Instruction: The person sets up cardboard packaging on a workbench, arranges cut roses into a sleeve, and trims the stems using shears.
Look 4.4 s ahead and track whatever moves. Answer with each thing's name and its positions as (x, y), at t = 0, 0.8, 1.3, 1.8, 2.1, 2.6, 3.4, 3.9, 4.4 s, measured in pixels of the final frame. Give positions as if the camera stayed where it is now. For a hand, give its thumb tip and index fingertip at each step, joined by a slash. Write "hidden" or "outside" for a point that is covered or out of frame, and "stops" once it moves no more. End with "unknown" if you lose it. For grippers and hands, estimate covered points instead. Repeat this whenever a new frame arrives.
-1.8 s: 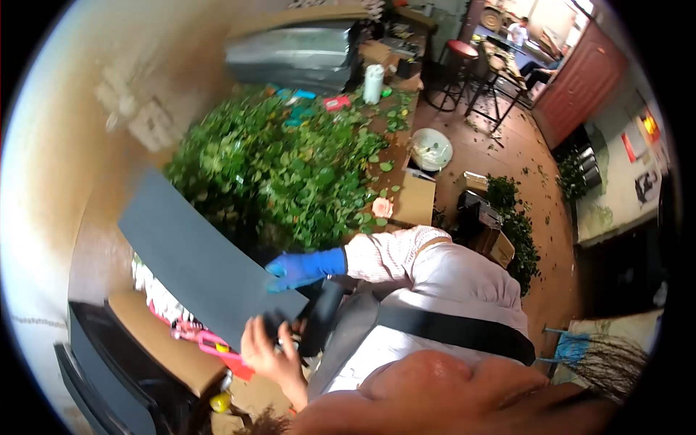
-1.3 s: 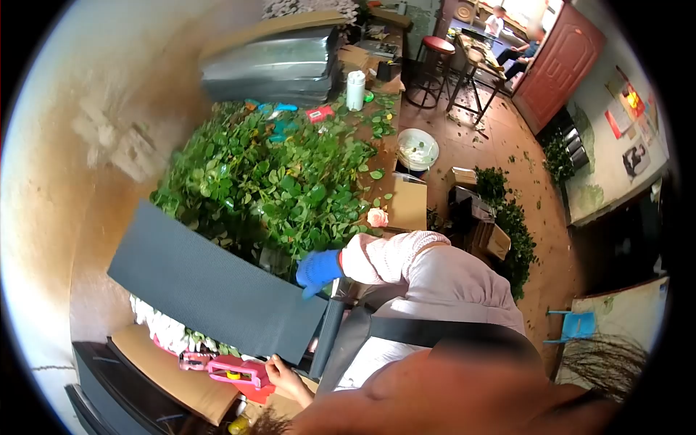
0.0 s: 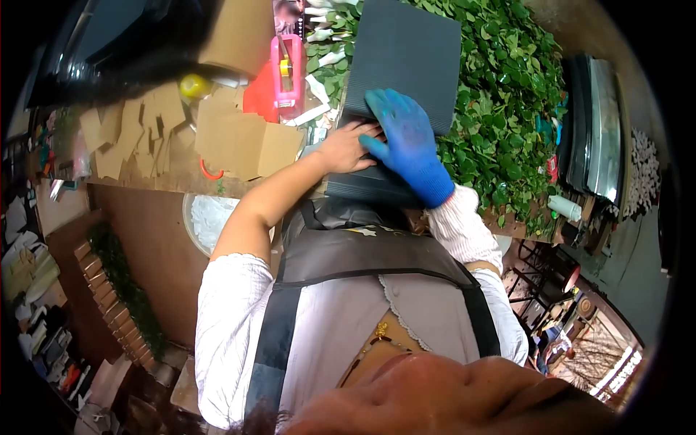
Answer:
dark corrugated wrapping sheet: (400, 87) (379, 86) (396, 107) stops
small brown cardboard piece: (250, 147) (228, 151) (363, 147) (362, 148) (364, 151) (372, 148) (368, 147) (366, 149) (364, 144)
leafy long-stemmed rose: hidden hidden hidden hidden hidden hidden (471, 75) (454, 151) (437, 183)
white mesh bud net: hidden hidden hidden hidden hidden hidden (388, 18) (330, 130) (347, 163)
left hand: (371, 162)/(380, 141) (369, 156)/(374, 132) (375, 160)/(387, 136) (339, 146)/(346, 127) (359, 157)/(362, 152) (366, 161)/(368, 155) (364, 160)/(369, 154) (364, 175)/(366, 151) (358, 173)/(363, 162)
right hand: (369, 123)/(371, 101) (235, 142)/(223, 146) (376, 160)/(384, 157) (370, 153)/(378, 162) (373, 154)/(385, 156) (445, 101)/(444, 88) (488, 92)/(491, 81) (486, 160)/(477, 145) (462, 180)/(456, 167)

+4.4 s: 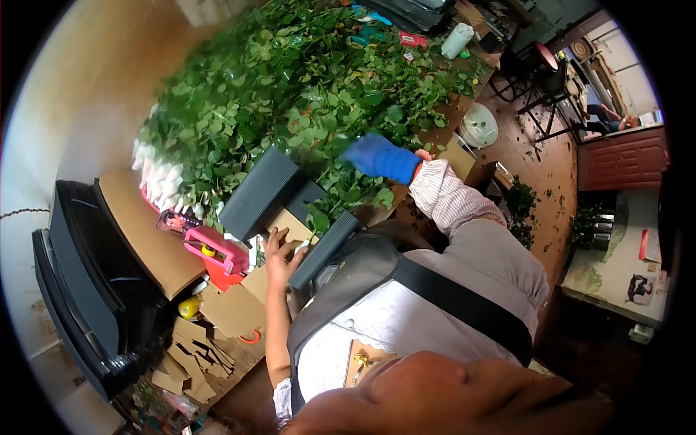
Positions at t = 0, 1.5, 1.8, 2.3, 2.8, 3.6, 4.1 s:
orange and yellow scissors: (249, 337) (247, 338) (231, 374) (269, 254) (273, 222) (223, 145) (224, 121)
leafy long-stemmed rose: (350, 187) (325, 212) (339, 213) hidden hidden (336, 202) (336, 202)
left hand: (305, 251)/(298, 242) (245, 339)/(247, 340) (246, 374)/(241, 374) (271, 271)/(257, 264) (255, 246)/(251, 235) (260, 223)/(258, 224) (257, 238)/(251, 233)
right hand: (357, 163)/(344, 162) (283, 258)/(266, 258) (298, 252)/(279, 247) (288, 253)/(265, 232) (292, 227)/(277, 215) (230, 142)/(218, 144) (221, 110)/(217, 118)

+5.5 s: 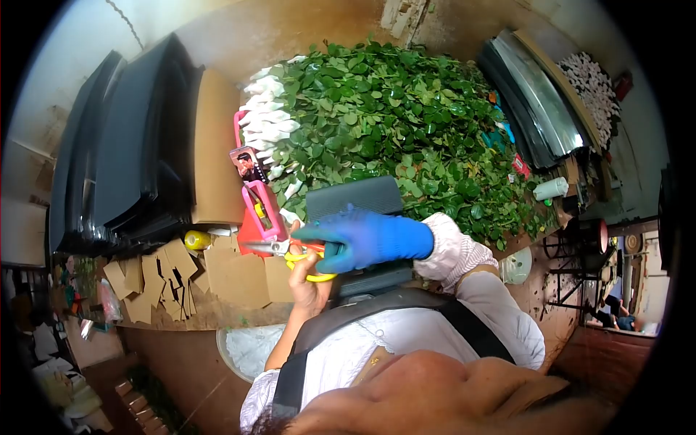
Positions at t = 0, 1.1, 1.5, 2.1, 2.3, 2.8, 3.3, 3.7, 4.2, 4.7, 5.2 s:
orange and yellow scissors: (294, 253) (232, 334) (214, 316) (221, 305) stops
leafy long-stemmed rose: hidden (342, 159) (380, 140) (396, 220) (389, 228) (399, 245) (400, 245) hidden hidden hidden hidden
leafy long-stemmed rose: hidden hidden hidden hidden hidden hidden (369, 135) (428, 218) (428, 218) (428, 218) hidden
leafy long-stemmed rose: hidden hidden hidden hidden hidden hidden hidden hidden (382, 133) (392, 143) (418, 223)
white mesh bud net: hidden (243, 219) (293, 113) (310, 238) (297, 254) hidden hidden hidden hidden hidden hidden
left hand: (309, 251)/(296, 223) (225, 335)/(222, 336) (226, 317)/(211, 316) (241, 294)/(235, 287) (303, 262)/(297, 245) (347, 270)/(349, 252) (345, 266)/(349, 256) (343, 262)/(339, 247) (346, 260)/(347, 243) (345, 257)/(345, 244) (345, 252)/(339, 233)
right hand: (318, 253)/(300, 229) (389, 152)/(371, 131) (424, 167)/(416, 147) (447, 224)/(432, 210) (438, 227)/(422, 217) (443, 228)/(434, 222) (382, 143)/(375, 133) (426, 227)/(416, 221) (396, 135)/(392, 125) (453, 158)/(449, 147) (451, 216)/(443, 208)

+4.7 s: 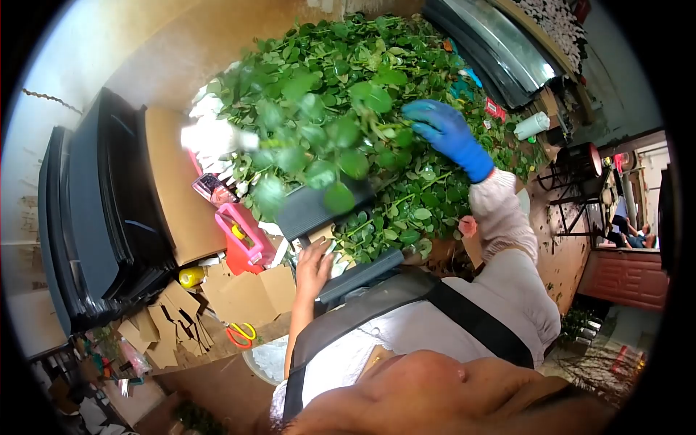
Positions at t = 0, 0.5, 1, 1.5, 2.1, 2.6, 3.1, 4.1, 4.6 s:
leafy long-stemmed rose: (343, 130) (398, 201) hidden hidden hidden hidden hidden hidden hidden
leafy long-stemmed rose: hidden hidden hidden (311, 57) (330, 93) (346, 145) hidden hidden hidden
leafy long-stemmed rose: hidden hidden hidden hidden hidden hidden (316, 107) (381, 203) (385, 193)
left hand: (331, 256)/(328, 243) (331, 250)/(320, 233) (330, 249)/(316, 233) (329, 253)/(315, 236) (330, 250)/(319, 230) (330, 251)/(317, 233) (331, 250)/(316, 234) (330, 250)/(316, 233) (302, 249)/(303, 249)
right hand: (414, 128)/(407, 117) (432, 182)/(421, 177) (319, 88)/(320, 74) (312, 62)/(308, 51) (338, 104)/(325, 97) (378, 131)/(361, 131) (323, 106)/(313, 98) (342, 241)/(343, 227) (334, 228)/(337, 217)

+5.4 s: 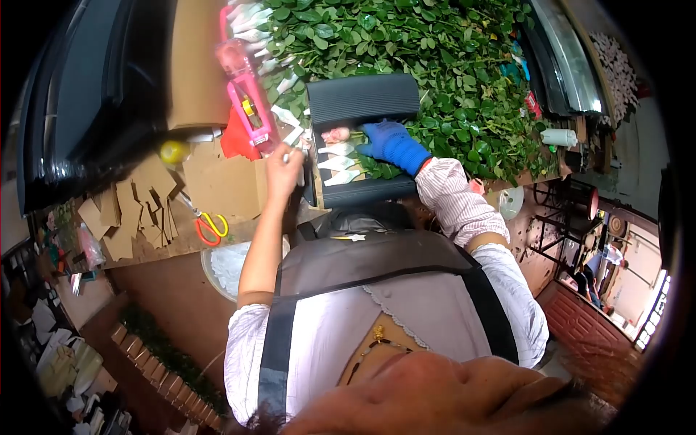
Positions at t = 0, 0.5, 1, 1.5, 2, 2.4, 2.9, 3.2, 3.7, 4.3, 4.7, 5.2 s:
white mesh bud net: (290, 156) (286, 170) (303, 168) (314, 205) (266, 255) hidden hidden hidden hidden hidden hidden hidden
white mesh bud net: (336, 149) (288, 169) (304, 168) (313, 206) (265, 255) hidden hidden hidden hidden hidden hidden hidden
white mesh bud net: (336, 163) (336, 163) (334, 165) (312, 207) (264, 255) hidden hidden hidden hidden hidden hidden hidden
white mesh bud net: (341, 177) (341, 177) (341, 177) (339, 177) (276, 242) hidden hidden hidden hidden hidden hidden hidden
left hand: (300, 147)/(296, 155) (298, 165)/(293, 172) (314, 159)/(311, 165) (336, 183)/(324, 180) (270, 240)/(269, 246) (320, 185)/(300, 169) (343, 177)/(332, 157) (344, 172)/(332, 158) (343, 156)/(331, 148) (342, 157)/(322, 137) (341, 147)/(328, 141) (336, 148)/(325, 138)
right hand: (358, 147)/(365, 133) (362, 155)/(364, 138) (364, 159)/(367, 154) (359, 176)/(362, 167) (360, 176)/(368, 171) (359, 174)/(361, 169) (360, 163)/(359, 161) (354, 154)/(358, 145) (354, 155)/(354, 148) (351, 144)/(353, 138) (345, 138)/(351, 131) (335, 142)/(338, 138)

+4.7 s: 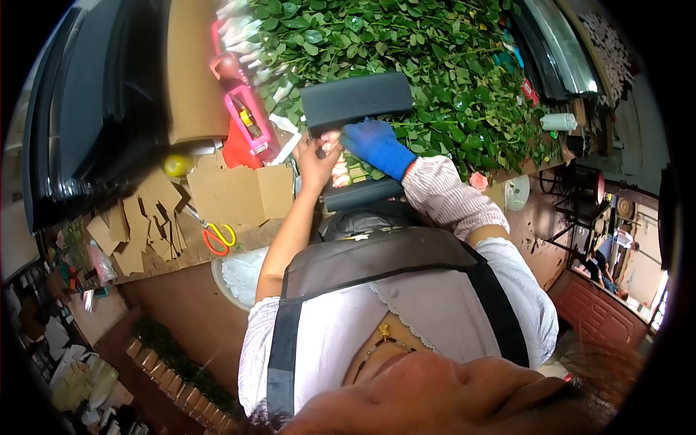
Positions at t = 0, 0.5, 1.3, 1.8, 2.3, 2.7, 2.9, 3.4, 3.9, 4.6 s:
dark corrugated wrapping sheet: (357, 102) (357, 102) (353, 151) (355, 170) (383, 147) (384, 143) (386, 144) (369, 151) (374, 144) (379, 135)
left hand: (340, 149)/(327, 145) (335, 151)/(324, 142) (323, 145)/(314, 136) (343, 155)/(355, 139) (347, 171)/(366, 138) (346, 168)/(363, 138) (347, 170)/(368, 139) (352, 179)/(370, 140) (356, 151)/(363, 132) (361, 159)/(365, 135)
right hand: (342, 140)/(348, 133) (334, 145)/(336, 141) (414, 157)/(395, 147) (382, 159)/(380, 152) (367, 191)/(363, 177) (364, 188)/(364, 176) (366, 191)/(365, 180) (372, 202)/(356, 179) (271, 197)/(257, 202) (277, 188)/(278, 188)

